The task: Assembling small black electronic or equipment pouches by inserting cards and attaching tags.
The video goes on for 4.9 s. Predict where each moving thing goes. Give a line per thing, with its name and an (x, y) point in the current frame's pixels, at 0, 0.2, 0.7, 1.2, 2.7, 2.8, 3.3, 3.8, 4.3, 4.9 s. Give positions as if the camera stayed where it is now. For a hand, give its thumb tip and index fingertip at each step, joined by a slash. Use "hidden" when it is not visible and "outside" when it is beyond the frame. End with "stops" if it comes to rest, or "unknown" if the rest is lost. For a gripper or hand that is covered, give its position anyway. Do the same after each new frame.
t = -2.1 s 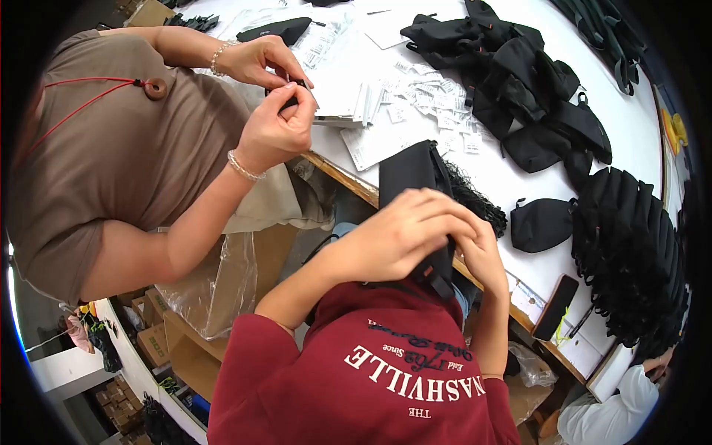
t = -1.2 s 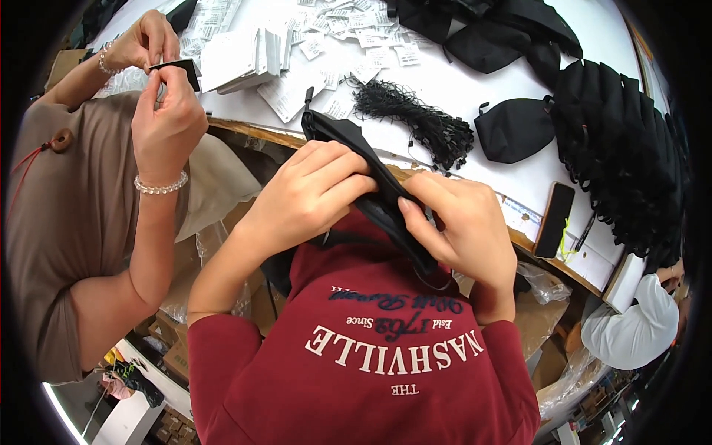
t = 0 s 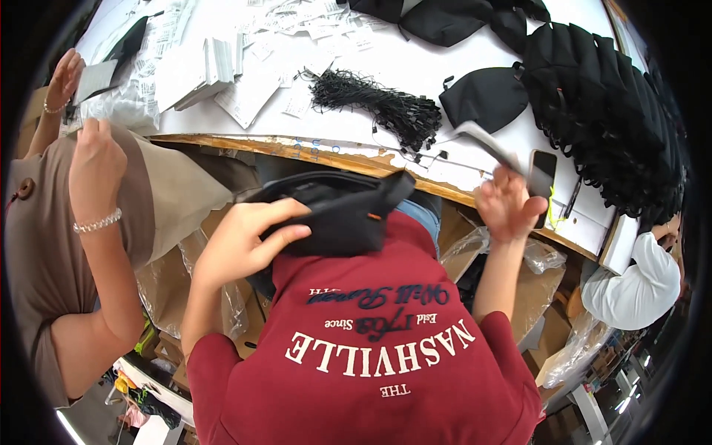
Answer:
black zippered pouch: (332, 214) (338, 220) (340, 216) (354, 202) (318, 148) (323, 158) (348, 177) (341, 180) (360, 194) (321, 140)
black and white hang tag: (492, 149) (462, 101) (438, 115) (366, 191) (348, 157) (354, 170) hidden hidden hidden hidden
left hand: (300, 230)/(297, 215) (317, 248)/(317, 231) (324, 249)/(322, 235) (347, 219)/(352, 209) (256, 100)/(278, 80) (266, 93)/(295, 77) (318, 104)/(335, 90) (311, 100)/(325, 90) (363, 118)/(362, 114) (276, 76)/(294, 73)
right hand: (524, 194)/(499, 169) (479, 109)/(459, 120) (462, 97)/(439, 95) (377, 210)/(394, 202) (404, 199)/(410, 214) (404, 205)/(410, 217) (373, 184)/(394, 163) (384, 208)/(391, 178) (402, 136)/(410, 125) (383, 199)/(388, 170)

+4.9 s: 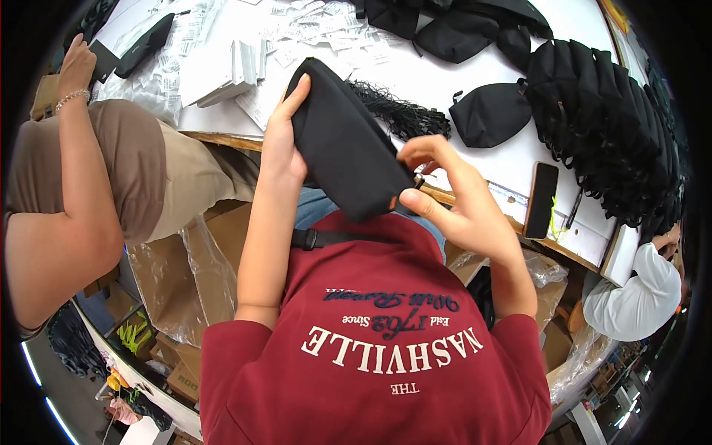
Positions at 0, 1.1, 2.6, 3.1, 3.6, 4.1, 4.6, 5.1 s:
black zippered pouch: (345, 142) (411, 176) (674, 217) hidden hidden hidden hidden hidden
black and white hang tag: hidden hidden hidden (213, 70) (338, 205) (337, 214) (312, 126) (350, 116)
left hand: (304, 81)/(321, 80) (356, 152)/(350, 146) (217, 76)/(196, 66) (214, 66)/(215, 58) (330, 209)/(337, 199) (340, 218)/(346, 206) (314, 123)/(315, 93) (339, 125)/(353, 91)
right hand: (402, 198)/(407, 172) (460, 186)/(451, 155) (668, 211)/(677, 206) (479, 113)/(479, 104) (327, 88)/(330, 85) (352, 33)/(364, 30) (350, 102)/(360, 100) (364, 111)/(376, 110)

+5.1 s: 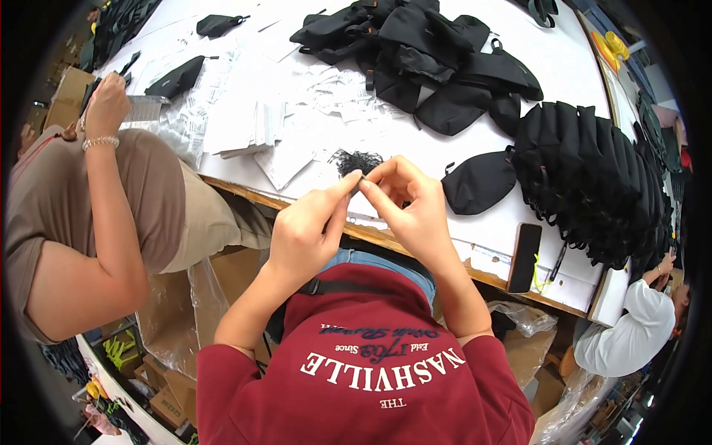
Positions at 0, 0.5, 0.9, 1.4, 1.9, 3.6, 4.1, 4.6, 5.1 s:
black and white hang tag: (354, 191) (371, 234) (394, 242) (401, 221) (396, 189) (423, 183) (426, 179) (424, 185) (399, 182)
black zippered pouch: hidden (404, 86) (404, 86) (401, 86) (387, 128) (386, 145) stops
left hand: (344, 199)/(357, 171) (370, 211)/(378, 197) (390, 186)/(388, 185) (379, 81)/(368, 80) (387, 166)/(395, 153) (409, 194)/(407, 192) (409, 192)/(407, 191) (408, 197)/(406, 196) (401, 205)/(399, 201)
right hand: (365, 188)/(375, 187) (389, 205)/(391, 208) (412, 202)/(409, 213) (431, 200)/(424, 203) (405, 175)/(404, 170) (426, 190)/(435, 181) (431, 189)/(442, 180) (418, 196)/(436, 189) (418, 195)/(433, 187)

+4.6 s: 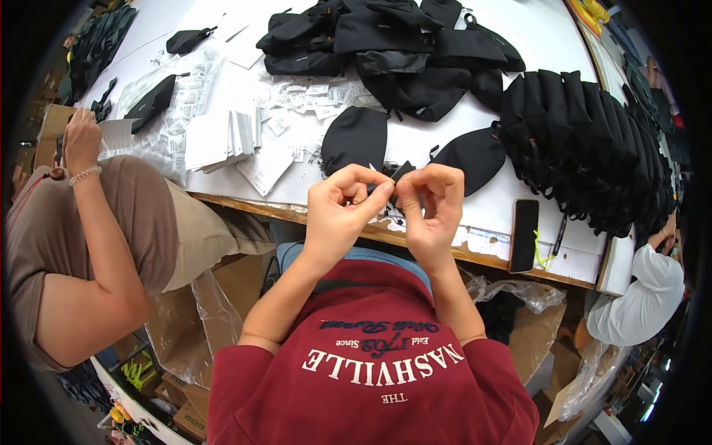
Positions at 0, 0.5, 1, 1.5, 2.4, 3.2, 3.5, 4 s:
black and white hang tag: (403, 175) (377, 175) (391, 212) hidden hidden (443, 222) (466, 212) (469, 154)
black zippered pouch: (355, 138) (355, 138) (355, 138) (366, 203) (356, 219) (325, 218) (323, 262) (332, 225)
left hand: (388, 188)/(386, 188) (381, 198)/(379, 194) (366, 218)/(364, 214) (342, 207)/(360, 187) (340, 229)/(346, 218) (305, 228)/(295, 214) (310, 260)/(306, 244) (245, 204)/(231, 184)
right hand: (398, 186)/(416, 177) (398, 185)/(413, 175) (400, 160)/(395, 166) (382, 202)/(390, 199) (423, 195)/(388, 202) (448, 199)/(441, 197) (458, 225)/(462, 199) (473, 155)/(460, 154)

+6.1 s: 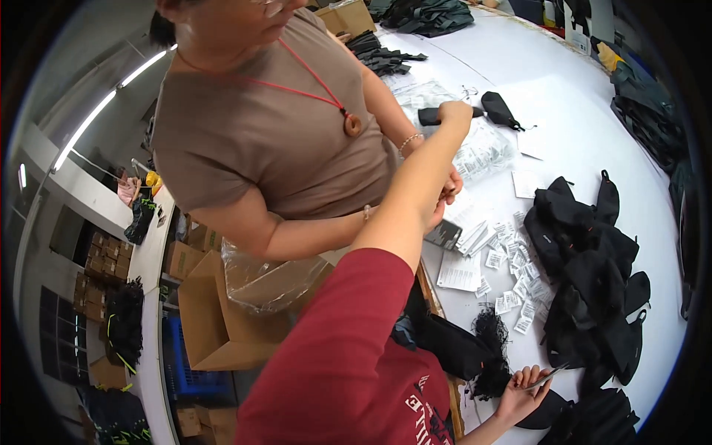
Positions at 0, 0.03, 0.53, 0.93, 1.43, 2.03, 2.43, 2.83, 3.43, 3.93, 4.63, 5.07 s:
black and white hang tag: (546, 377) (547, 377) (541, 377) (544, 378) (553, 379) (563, 366) (584, 323) (538, 333) (544, 336) stops
black zippered pouch: (443, 115) (446, 112) (456, 148) (461, 173) stops
black hang tag with string: (443, 234) (443, 234) (443, 234) (443, 234) (443, 234) (443, 234) (448, 222) (454, 210) hidden hidden (447, 367) (458, 386)
left hand: (456, 123)/(456, 122) (458, 118)/(458, 118) (503, 153)/(494, 134) (525, 309)/(528, 298) (478, 354)/(499, 347) (459, 294)/(459, 271) (409, 125)/(375, 116) (446, 184)/(446, 184) (448, 308)/(432, 326) (437, 346)/(413, 355) (453, 352)/(460, 350) (467, 377)/(477, 376)
right hand: (550, 377)/(545, 372) (552, 376)/(546, 371) (546, 383)/(543, 372) (548, 384)/(546, 374) (553, 383)/(548, 376) (565, 373)/(560, 365) (591, 326)/(588, 327) (547, 302)/(542, 293) (458, 300)/(447, 294) (465, 350)/(457, 348) (474, 383)/(490, 371) (483, 392)/(504, 377)

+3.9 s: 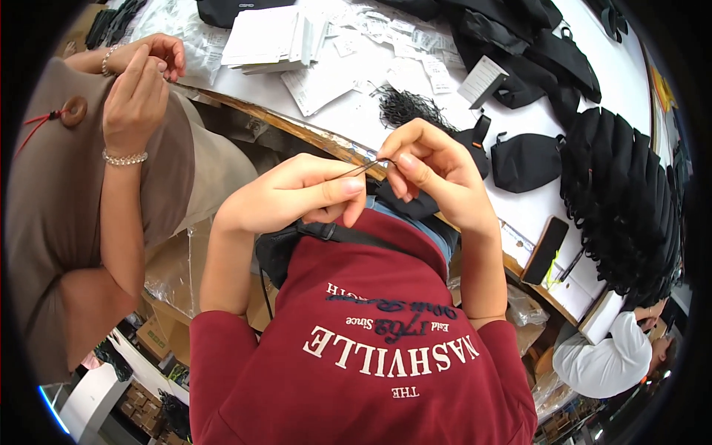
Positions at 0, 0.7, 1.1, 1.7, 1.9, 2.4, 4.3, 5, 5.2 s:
black hang tag with string: hidden (405, 188) (436, 199) (418, 277) (409, 283) (409, 289) (314, 77) (188, 32) (157, 27)
left hand: (360, 182)/(344, 219) (389, 172)/(396, 161) (437, 188)/(450, 178) (415, 225)/(404, 241) (414, 226)/(392, 242) (433, 258)/(398, 256) (277, 73)/(292, 46) (244, 104)/(246, 102) (396, 147)/(390, 136)
right hand: (401, 156)/(388, 162) (454, 189)/(462, 159) (480, 195)/(494, 154) (454, 241)/(443, 212) (452, 243)/(443, 213) (434, 274)/(436, 239) (337, 51)/(332, 39) (435, 137)/(430, 133) (485, 160)/(489, 156)

